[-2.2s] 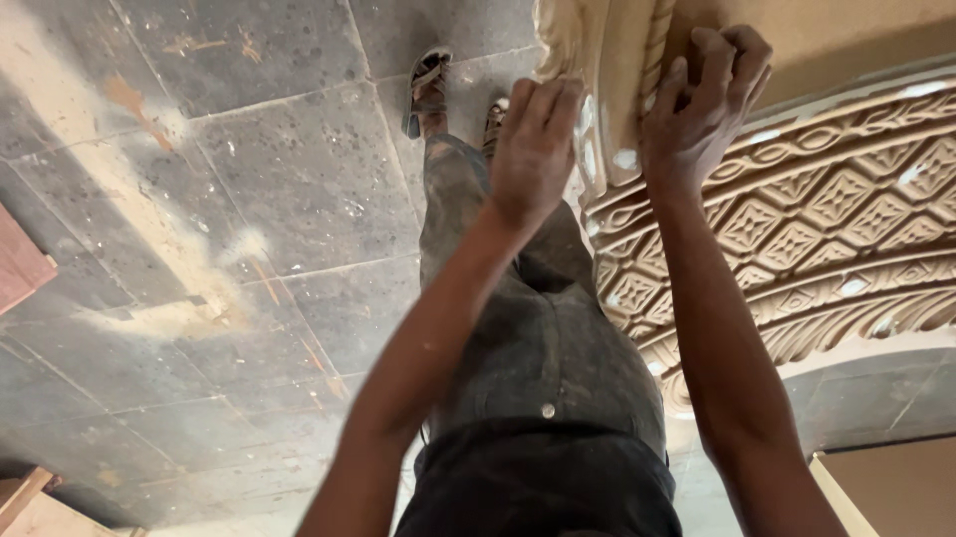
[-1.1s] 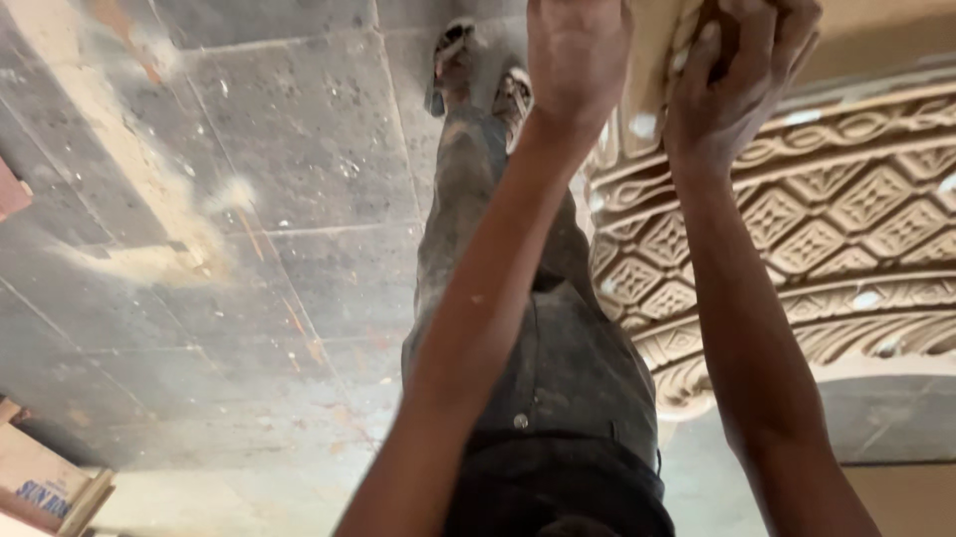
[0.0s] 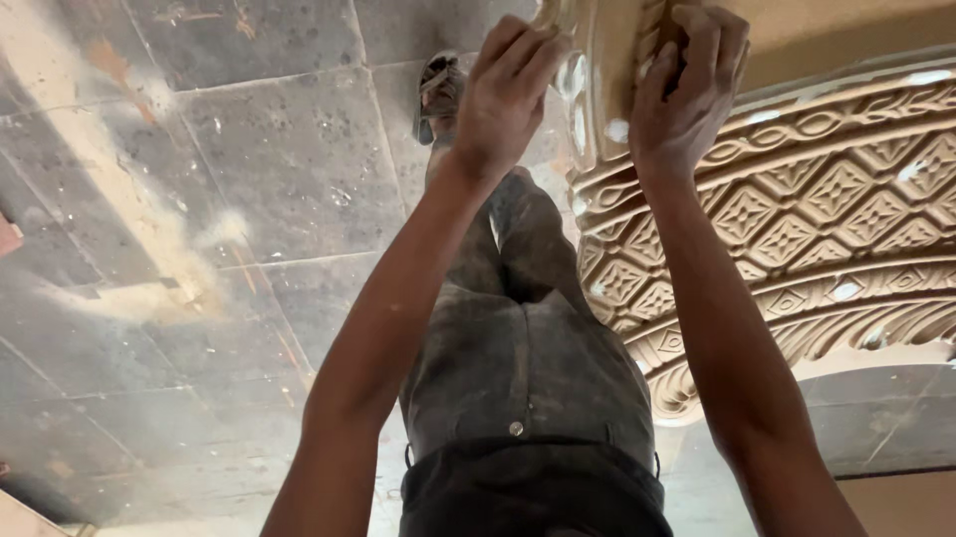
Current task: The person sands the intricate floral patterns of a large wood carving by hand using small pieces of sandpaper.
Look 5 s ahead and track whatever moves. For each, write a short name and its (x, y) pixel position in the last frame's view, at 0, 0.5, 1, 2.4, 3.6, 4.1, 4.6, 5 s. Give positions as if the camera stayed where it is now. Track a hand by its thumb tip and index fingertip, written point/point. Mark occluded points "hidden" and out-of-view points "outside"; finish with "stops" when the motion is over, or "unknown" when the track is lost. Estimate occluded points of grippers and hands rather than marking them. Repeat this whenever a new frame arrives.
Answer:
small folded piece of sandpaper: hidden hidden hidden (537, 123) (513, 163) (500, 109) (502, 145) (504, 75)
right hand: (680, 44)/(686, 13) (687, 43)/(688, 12) (689, 41)/outside (533, 141)/(524, 130) (509, 144)/(516, 149) (510, 100)/(509, 106) (481, 139)/(506, 135) (508, 63)/(512, 63)

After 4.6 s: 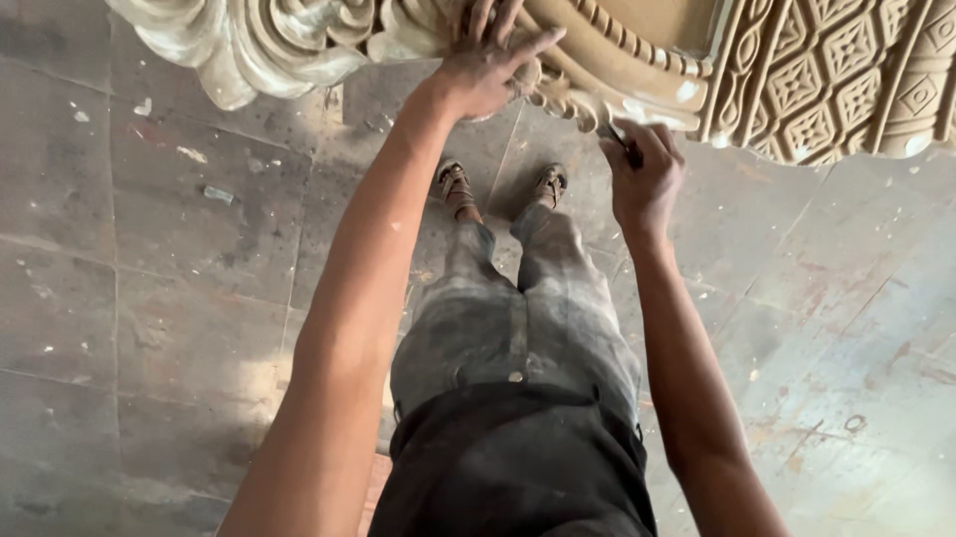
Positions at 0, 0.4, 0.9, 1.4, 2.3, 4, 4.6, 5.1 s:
small folded piece of sandpaper: (617, 136) (580, 97) hidden hidden hidden (602, 104) (615, 105) (601, 103)
left hand: (525, 83)/(559, 39) (519, 86)/(565, 41) (502, 87)/(556, 39) (498, 82)/(552, 35) (493, 77)/(544, 17) (527, 44)/(543, 18) (535, 51)/(542, 38) unknown
right hand: (601, 146)/(614, 128) (576, 88)/(578, 84) (551, 96)/(555, 93) (551, 81)/(558, 73) (540, 69)/(537, 61) (601, 102)/(600, 93) (605, 100)/(616, 98) (600, 97)/(601, 102)

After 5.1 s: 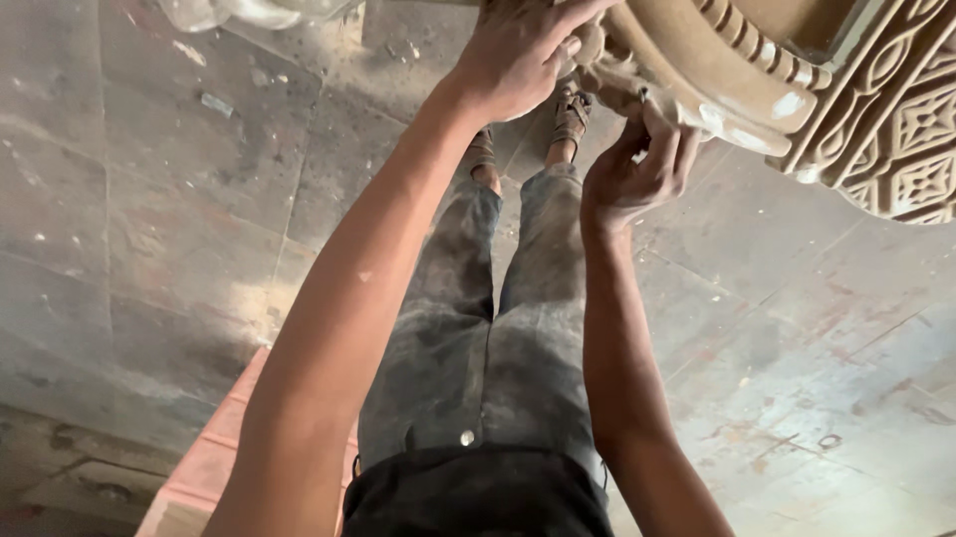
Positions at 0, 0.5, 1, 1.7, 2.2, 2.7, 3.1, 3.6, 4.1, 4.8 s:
small folded piece of sandpaper: (642, 101) (643, 109) (634, 93) (673, 142) (606, 123) (661, 93) (704, 69) (732, 38) (716, 17) outside
right hand: (642, 94)/(642, 100) (643, 105)/(648, 107) (638, 96)/(639, 98) (672, 155)/(663, 151) (715, 153)/(749, 151) (643, 162)/(668, 188) (636, 158)/(656, 199) (625, 130)/(642, 171) (621, 115)/(648, 158) (603, 106)/(629, 148)

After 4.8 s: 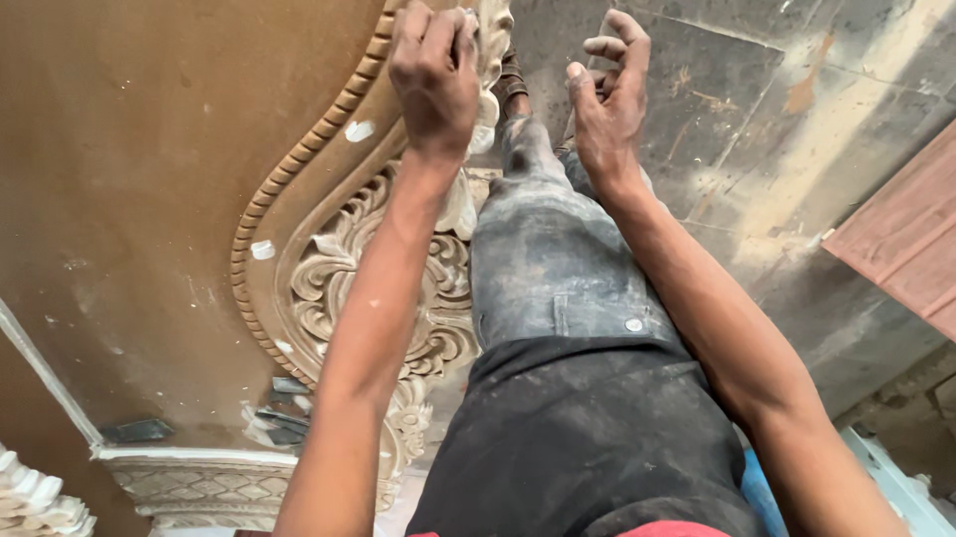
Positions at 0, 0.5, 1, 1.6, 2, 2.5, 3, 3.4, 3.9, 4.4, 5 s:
left hand: (469, 25)/(461, 34) (466, 27)/(463, 26) (479, 34)/(472, 24) (490, 30)/(484, 38) (488, 38)/(484, 39) (480, 30)/(477, 29) (507, 24)/(499, 19) (508, 38)/(517, 29) (499, 39)/(505, 36) (508, 58)/(501, 58) (508, 51)/(502, 53)
right hand: (575, 71)/(614, 21) (571, 72)/(607, 15) (566, 64)/(602, 18) (561, 49)/outside (565, 56)/outside (573, 58)/(611, 1) (569, 58)/outside (572, 54)/outside (577, 49)/(610, 13) (579, 54)/(613, 16) (579, 65)/(621, 16)

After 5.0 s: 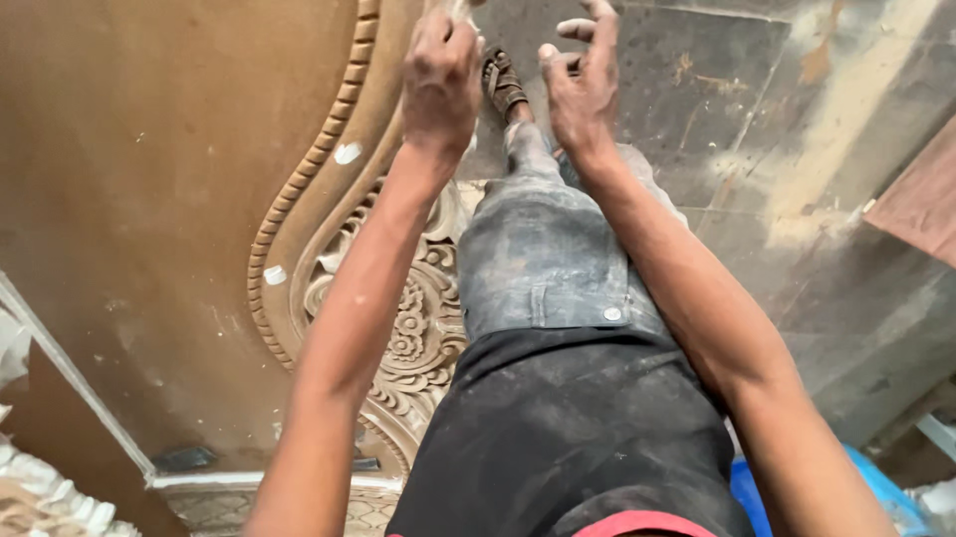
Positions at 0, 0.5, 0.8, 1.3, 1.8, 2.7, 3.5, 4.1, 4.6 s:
left hand: (470, 46)/(464, 48) (456, 50)/(459, 48) (460, 55)/(454, 50) (453, 62)/(445, 70) (454, 99)/(450, 93) (488, 97)/(493, 92) (482, 85)/(478, 85) (470, 68)/(475, 64) (467, 82)/(458, 85)
right hand: (548, 51)/outside (550, 49)/outside (550, 51)/(583, 3) (544, 57)/(577, 0) (549, 50)/(581, 3) (556, 45)/outside (565, 47)/(601, 2) (568, 33)/outside (567, 37)/outside

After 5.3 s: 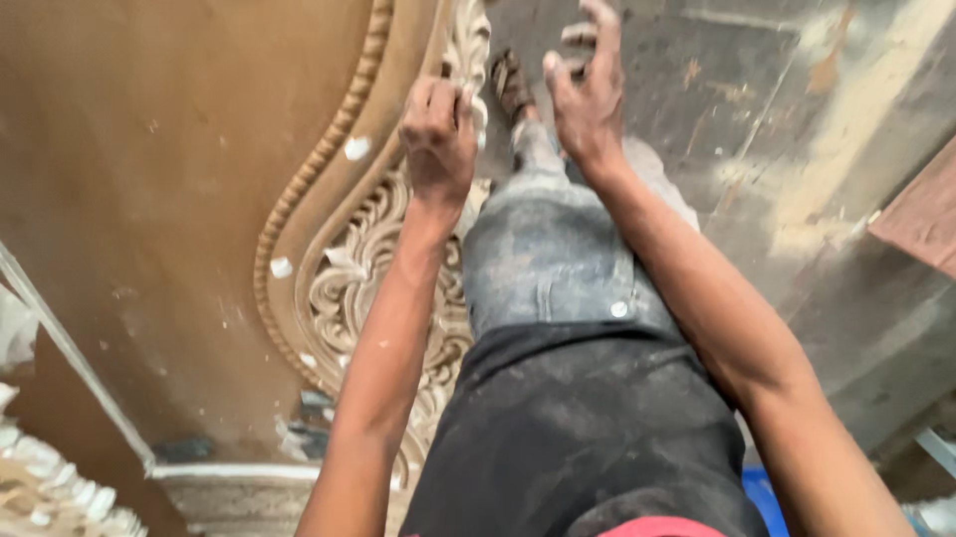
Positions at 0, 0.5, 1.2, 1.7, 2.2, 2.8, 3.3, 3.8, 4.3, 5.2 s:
small folded piece of sandpaper: hidden (487, 64) (497, 65) (503, 66) (474, 76) (505, 48) (492, 69) (480, 86) (465, 76) (460, 68)
left hand: (467, 85)/(460, 93) (485, 71)/(473, 73) (476, 109)/(477, 108) (503, 99)/(503, 80) (477, 76)/(473, 75) (423, 99)/(419, 99) (413, 103)/(400, 94) stops
right hand: (552, 60)/(587, 7) (546, 67)/(575, 16) (542, 66)/(573, 6) (521, 55)/outside (510, 57)/outside (499, 63)/(506, 42) (490, 87)/(489, 58) (481, 97)/(474, 82) (474, 95)/(458, 81) (468, 80)/(454, 64)

